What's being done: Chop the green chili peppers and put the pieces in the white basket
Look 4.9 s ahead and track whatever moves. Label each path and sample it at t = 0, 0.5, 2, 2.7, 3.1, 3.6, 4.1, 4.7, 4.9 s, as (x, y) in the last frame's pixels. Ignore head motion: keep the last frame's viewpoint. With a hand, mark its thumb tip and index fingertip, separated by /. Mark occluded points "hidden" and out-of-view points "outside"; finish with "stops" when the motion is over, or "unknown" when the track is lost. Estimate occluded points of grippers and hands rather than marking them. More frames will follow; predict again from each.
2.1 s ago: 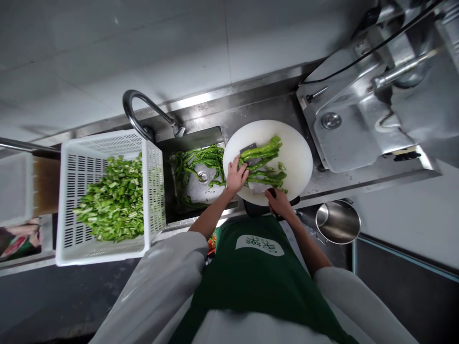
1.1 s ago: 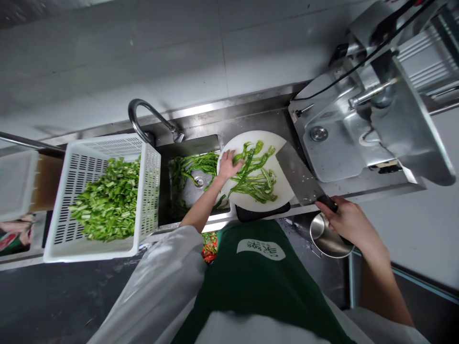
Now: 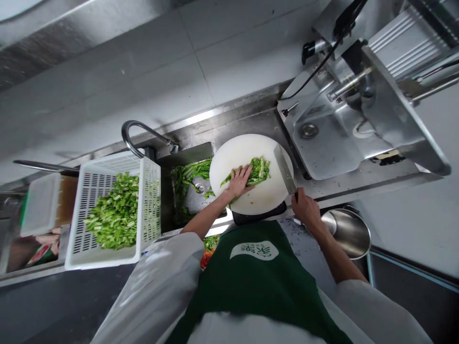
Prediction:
steel cleaver with black handle: (286, 173) (287, 169) (260, 158) (256, 173) (251, 166) (246, 171) (242, 174) (236, 174) (236, 179)
bunch of green chili peppers: (252, 173) (250, 177) (242, 178) (243, 180) (241, 182) (239, 179) stops
left hand: (254, 185)/(252, 166) (261, 176)/(264, 175) (254, 176)/(243, 164) (249, 181)/(239, 169) (244, 181)/(235, 169) (238, 182)/(232, 172) (235, 183)/(231, 174) (227, 184)/(224, 174) (231, 185)/(230, 176)
right hand: (292, 196)/(296, 193) (295, 186)/(296, 185) (273, 176)/(276, 175) (268, 187)/(271, 184) (261, 183)/(264, 181) (257, 186)/(260, 186) (251, 190)/(254, 190) (249, 191)/(251, 191) (246, 195)/(248, 194)

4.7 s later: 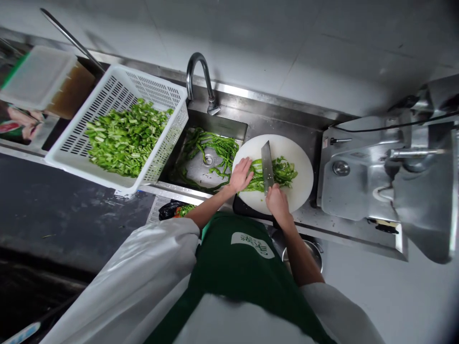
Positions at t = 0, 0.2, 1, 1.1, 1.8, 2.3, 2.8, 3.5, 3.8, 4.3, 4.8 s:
steel cleaver with black handle: (268, 168) (263, 172) (257, 169) (259, 170) (253, 169) (254, 171) (247, 170) (262, 170) (305, 175) (293, 179) (291, 195)
bunch of green chili peppers: (268, 174) (269, 175) (268, 172) (268, 172) (269, 174) (269, 174) (269, 174) (269, 174) (274, 176) (277, 175) (281, 175)
left hand: (252, 171)/(252, 161) (254, 174)/(255, 166) (251, 175)/(251, 166) (248, 174)/(248, 163) (240, 182)/(237, 170) (245, 187)/(247, 184) (244, 183)/(246, 184) (246, 181)/(246, 174) (268, 182)/(261, 163) (271, 192)/(270, 170) (287, 197)/(284, 177)
right hand: (271, 189)/(271, 190) (265, 191)/(265, 191) (260, 189)/(261, 191) (262, 189)/(263, 191) (258, 189)/(259, 192) (259, 190)/(261, 193) (252, 189)/(254, 190) (269, 191)/(271, 193) (306, 196)/(307, 196) (296, 200)/(295, 204) (284, 209)/(287, 216)

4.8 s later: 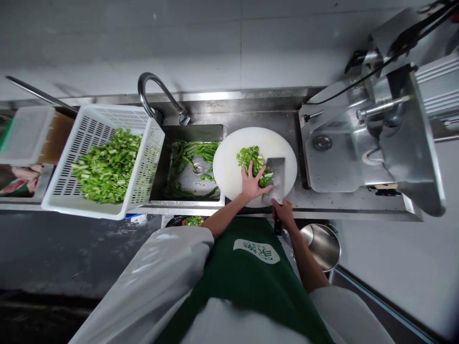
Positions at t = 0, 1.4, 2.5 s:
steel cleaver with black handle: (275, 183) (102, 157) (272, 189)
bunch of green chili peppers: (254, 166) (78, 171) (253, 167)
left hand: (271, 185)/(264, 166) (85, 164)/(71, 160) (254, 182)/(262, 168)
right hand: (270, 199)/(276, 205) (112, 173)/(126, 174) (269, 200)/(267, 206)

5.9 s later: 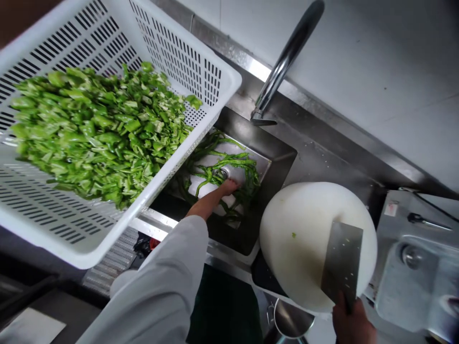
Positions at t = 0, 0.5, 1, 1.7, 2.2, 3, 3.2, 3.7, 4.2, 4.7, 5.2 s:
steel cleaver with black handle: (342, 264) (336, 260) (354, 274) (372, 300) (371, 297) (370, 298) (368, 298) (368, 295) (369, 295) (376, 318) (365, 309)
bunch of long green chili peppers: (238, 179) (241, 174) (284, 179) (329, 233) (333, 234) (355, 257) (342, 248) (335, 235) (330, 239) stops
left hand: (232, 192)/(239, 185) (234, 186)/(237, 176) (286, 198)/(293, 173) (322, 266)/(324, 254) (346, 258)/(346, 248) (353, 272)/(337, 254) (328, 260)/(326, 260) (340, 264)/(340, 262) (335, 281)/(332, 272) (333, 280)/(336, 270) (333, 279)/(335, 269)
right hand: (338, 292)/(339, 299) (335, 287)/(334, 291) (352, 302)/(344, 299) (367, 326)/(356, 318) (365, 324)/(355, 316) (363, 322)/(354, 316) (363, 322)/(354, 316) (362, 320)/(353, 314) (364, 322)/(354, 314) outside outside

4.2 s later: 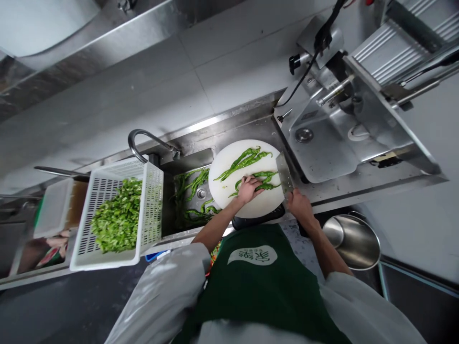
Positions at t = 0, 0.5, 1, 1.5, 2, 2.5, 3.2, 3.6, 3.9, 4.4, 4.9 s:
steel cleaver with black handle: (285, 179) (280, 186) (278, 188) (271, 179) (271, 180) (268, 185) (272, 185) (271, 176) (260, 163) (256, 158) (321, 182)
bunch of long green chili peppers: (249, 172) (250, 172) (250, 172) (248, 172) (248, 176) (246, 179) (247, 181) (246, 184) (244, 184) (242, 186) (240, 185)
left hand: (263, 189)/(263, 186) (262, 190)/(262, 183) (262, 189)/(263, 183) (263, 189)/(265, 183) (247, 162)/(247, 160) (243, 163)/(243, 163) (253, 163)/(253, 159) (252, 173)/(253, 167) (251, 173)/(252, 167) (245, 177)/(244, 171) (274, 167)/(268, 158)
right hand: (290, 195)/(292, 195) (291, 212)/(293, 215) (287, 210)/(289, 213) (284, 202)/(283, 201) (282, 202)/(281, 199) (282, 205)/(280, 203) (285, 201)/(287, 203) (280, 193)/(283, 194) (270, 182)/(271, 180) (267, 169)/(269, 169) (325, 204)/(325, 206)

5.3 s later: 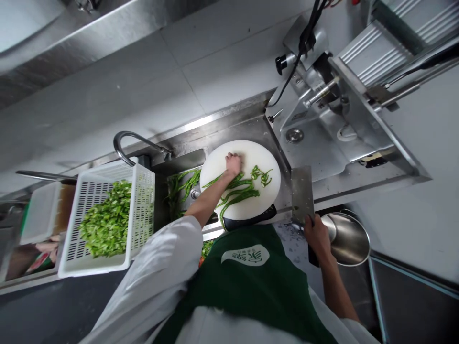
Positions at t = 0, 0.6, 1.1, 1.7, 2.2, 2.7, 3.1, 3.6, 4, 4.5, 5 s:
steel cleaver with black handle: (303, 197) (293, 195) (284, 188) (270, 176) (184, 251) (199, 245) (276, 198) (261, 173) (253, 176) (260, 178) (262, 177)
green chili stem trimmings: (263, 175) (263, 175) (269, 182) (271, 171) (173, 274) hidden hidden hidden hidden hidden hidden
left hand: (241, 162)/(243, 161) (243, 162)/(245, 163) (277, 175)/(268, 166) (275, 167)/(265, 159) (180, 255)/(180, 247) (167, 287)/(169, 281) (198, 208)/(201, 201) (255, 196)/(240, 175) (251, 197)/(236, 178) (257, 182)/(247, 168) (247, 184)/(250, 180)
right hand: (307, 218)/(305, 220) (297, 211)/(299, 217) (286, 199)/(291, 206) (277, 191)/(279, 195) (210, 258)/(213, 256) (220, 260)/(225, 258) (287, 220)/(291, 218) (279, 194)/(276, 189) (270, 197)/(267, 194) (270, 202)/(271, 192) (274, 198)/(272, 191)

